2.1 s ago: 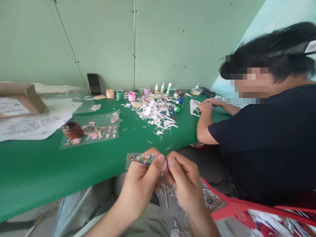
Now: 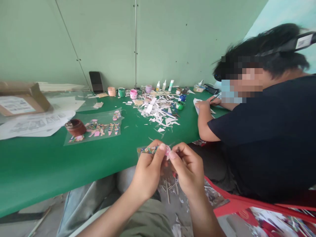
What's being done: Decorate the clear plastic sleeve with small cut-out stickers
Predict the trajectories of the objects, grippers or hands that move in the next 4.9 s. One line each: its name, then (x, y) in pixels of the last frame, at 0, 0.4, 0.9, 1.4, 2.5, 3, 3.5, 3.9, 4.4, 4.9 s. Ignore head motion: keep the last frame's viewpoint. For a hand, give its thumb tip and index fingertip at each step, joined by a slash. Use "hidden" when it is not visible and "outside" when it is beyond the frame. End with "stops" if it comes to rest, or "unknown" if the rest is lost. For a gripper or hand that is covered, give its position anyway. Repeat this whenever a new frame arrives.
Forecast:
clear plastic sleeve with colorful pink-topped cut-out: (154, 151) (159, 157) (156, 164) (154, 169) (156, 180) (157, 175) (153, 174) (153, 169) (167, 151) (169, 153)
small metal cutting tool: (178, 153) (184, 156) (178, 161) (169, 165) hidden hidden hidden hidden (177, 161) (184, 150)
left hand: (168, 141)/(167, 156) (164, 157)/(167, 147) (167, 159)/(160, 180) (170, 164)/(160, 191) (166, 173)/(158, 191) (170, 171)/(162, 193) (163, 164)/(151, 185) (167, 161)/(159, 185) (170, 141)/(165, 157) (172, 146)/(170, 164)
right hand: (170, 149)/(171, 158) (171, 154)/(178, 165) (168, 160)/(174, 172) (169, 156)/(175, 180) (167, 168)/(173, 193) (167, 163)/(170, 188) (162, 166)/(167, 190) (162, 159)/(162, 185) (178, 154)/(182, 174) (172, 147)/(175, 155)

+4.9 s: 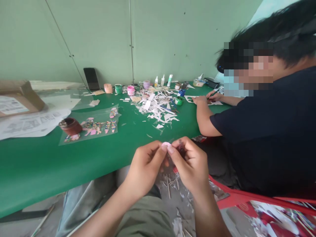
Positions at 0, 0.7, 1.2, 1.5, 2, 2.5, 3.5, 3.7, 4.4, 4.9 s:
clear plastic sleeve with colorful pink-topped cut-out: (165, 151) (152, 158) (153, 162) (151, 170) (152, 169) (152, 171) (152, 166) (150, 167) (149, 162) (147, 150)
small metal cutting tool: (181, 147) (166, 151) (173, 150) (166, 159) (162, 162) hidden hidden hidden hidden (165, 147)
left hand: (168, 144)/(167, 162) (156, 142)/(151, 165) (163, 155)/(162, 177) (161, 155)/(153, 182) (162, 156)/(152, 187) (163, 158)/(150, 189) (156, 153)/(151, 182) (155, 155)/(148, 183) (154, 150)/(146, 174) (153, 135)/(148, 152)
right hand: (168, 145)/(172, 153) (166, 148)/(162, 168) (172, 145)/(172, 168) (166, 150)/(164, 168) (160, 153)/(161, 175) (161, 159)/(160, 178) (159, 157)/(155, 176) (159, 158)/(153, 176) (155, 157)/(158, 178) (166, 137)/(160, 148)

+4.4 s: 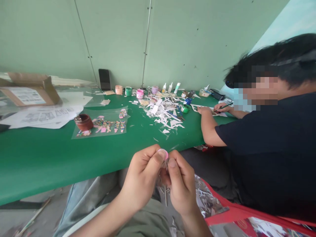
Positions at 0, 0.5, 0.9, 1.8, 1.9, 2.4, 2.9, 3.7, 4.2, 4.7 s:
clear plastic sleeve with colorful pink-topped cut-out: (163, 162) (160, 151) (157, 155) (156, 177) (157, 177) (156, 174) (157, 174) (152, 179) (151, 180) (151, 177)
small metal cutting tool: hidden (176, 150) (177, 147) (169, 155) (168, 155) (166, 162) (166, 162) hidden hidden hidden
left hand: (170, 152)/(161, 173) (167, 138)/(160, 153) (161, 140)/(156, 158) (166, 151)/(162, 171) (165, 152)/(163, 173) (164, 154)/(159, 175) (166, 160)/(160, 180) (163, 162)/(150, 186) (170, 161)/(155, 186) (162, 155)/(156, 178)
right hand: (170, 158)/(170, 178) (178, 141)/(170, 151) (169, 146)/(166, 151) (170, 152)/(167, 167) (170, 152)/(166, 168) (165, 158)/(164, 180) (168, 157)/(165, 179) (164, 162)/(165, 184) (164, 163)/(166, 184) (164, 160)/(161, 183)

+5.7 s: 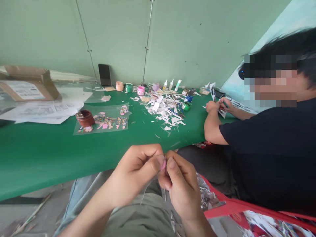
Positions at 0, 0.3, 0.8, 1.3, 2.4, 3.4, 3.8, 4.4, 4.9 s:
clear plastic sleeve with colorful pink-topped cut-out: (156, 175) (155, 176) (157, 174) (158, 172) (169, 164) (171, 189) (170, 188) (168, 188) (163, 184)
small metal cutting tool: hidden hidden hidden hidden (183, 150) (178, 162) (177, 161) (177, 163) (171, 162)
left hand: (171, 158)/(160, 178) (165, 155)/(157, 176) (167, 152)/(158, 173) (167, 149)/(158, 167) (174, 141)/(170, 156) (178, 155)/(173, 176) (178, 156)/(174, 177) (178, 153)/(170, 175) (171, 150)/(166, 169)
right hand: (169, 158)/(166, 183) (167, 161)/(165, 183) (169, 158)/(163, 179) (166, 160)/(163, 177) (181, 150)/(173, 159) (180, 158)/(179, 179) (179, 160)/(178, 180) (177, 160)/(178, 179) (170, 159)/(173, 177)

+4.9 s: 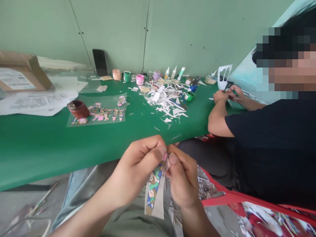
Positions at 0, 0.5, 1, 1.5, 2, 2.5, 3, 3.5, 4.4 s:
clear plastic sleeve with colorful pink-topped cut-out: (156, 183) (157, 182) (162, 168) (167, 169) (157, 147) (153, 149) (150, 139) (134, 136) (138, 135)
small metal cutting tool: (167, 157) (167, 157) (177, 150) (181, 146) (186, 142) (177, 157) (171, 151) stops
left hand: (167, 144)/(161, 166) (168, 144)/(159, 167) (163, 139)/(158, 156) (163, 145)/(159, 160) (146, 130)/(142, 142) (152, 132)/(146, 141) (156, 153)/(147, 172) (144, 145)/(141, 168) (150, 151)/(143, 170)
right hand: (166, 155)/(169, 174) (166, 156)/(169, 174) (178, 143)/(165, 156) (168, 141)/(169, 154) (177, 141)/(175, 141) (160, 151)/(163, 168) (155, 145)/(163, 164) (156, 151)/(151, 156) (157, 154)/(151, 160)

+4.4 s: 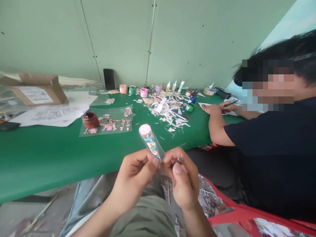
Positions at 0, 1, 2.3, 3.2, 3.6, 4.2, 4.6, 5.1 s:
small metal cutting tool: (180, 160) (159, 161) (158, 163) (157, 162) (160, 165) (158, 161) (156, 162) (157, 163)
left hand: (163, 157)/(156, 176) (159, 155)/(156, 168) (158, 155)/(150, 176) (156, 154)/(150, 173) (162, 160)/(152, 177) (154, 154)/(152, 172) (152, 154)/(147, 172) (156, 155)/(150, 175)
right hand: (168, 160)/(162, 166) (157, 164)/(147, 160) (152, 162)/(143, 158) (153, 161)/(143, 150) (155, 162)/(144, 153) (153, 163)/(140, 157) (149, 163)/(139, 155) (150, 163)/(140, 150)

